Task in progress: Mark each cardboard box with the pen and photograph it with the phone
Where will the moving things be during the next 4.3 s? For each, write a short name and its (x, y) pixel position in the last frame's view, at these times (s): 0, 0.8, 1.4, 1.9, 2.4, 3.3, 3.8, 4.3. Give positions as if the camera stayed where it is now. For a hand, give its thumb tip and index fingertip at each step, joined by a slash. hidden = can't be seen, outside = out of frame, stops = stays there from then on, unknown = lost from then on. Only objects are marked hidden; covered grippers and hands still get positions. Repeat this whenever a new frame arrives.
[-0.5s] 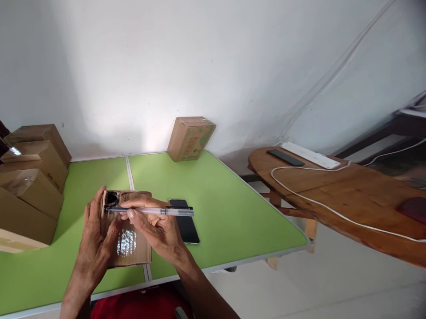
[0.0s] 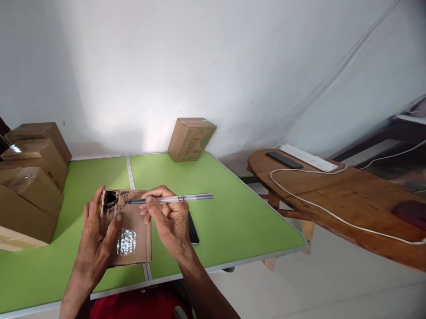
small taped cardboard box with a torn hole: (126, 228) (116, 218) (119, 219) (119, 219) (117, 220) (114, 222) (111, 227) (93, 249)
black and clear pen: (170, 199) (152, 204) (152, 215) stops
smartphone in a clear case: (190, 227) (190, 227) (183, 214) (224, 193) hidden (191, 215) (188, 222) (186, 238)
left hand: (116, 212)/(102, 188) (104, 204)/(91, 185) stops
right hand: (142, 195)/(141, 203) (150, 211)/(154, 214) (172, 218)/(179, 215) (188, 206)/(183, 194) (120, 252)/(108, 223) (179, 214)/(182, 217) (186, 218)/(192, 224) (101, 250)/(92, 233)

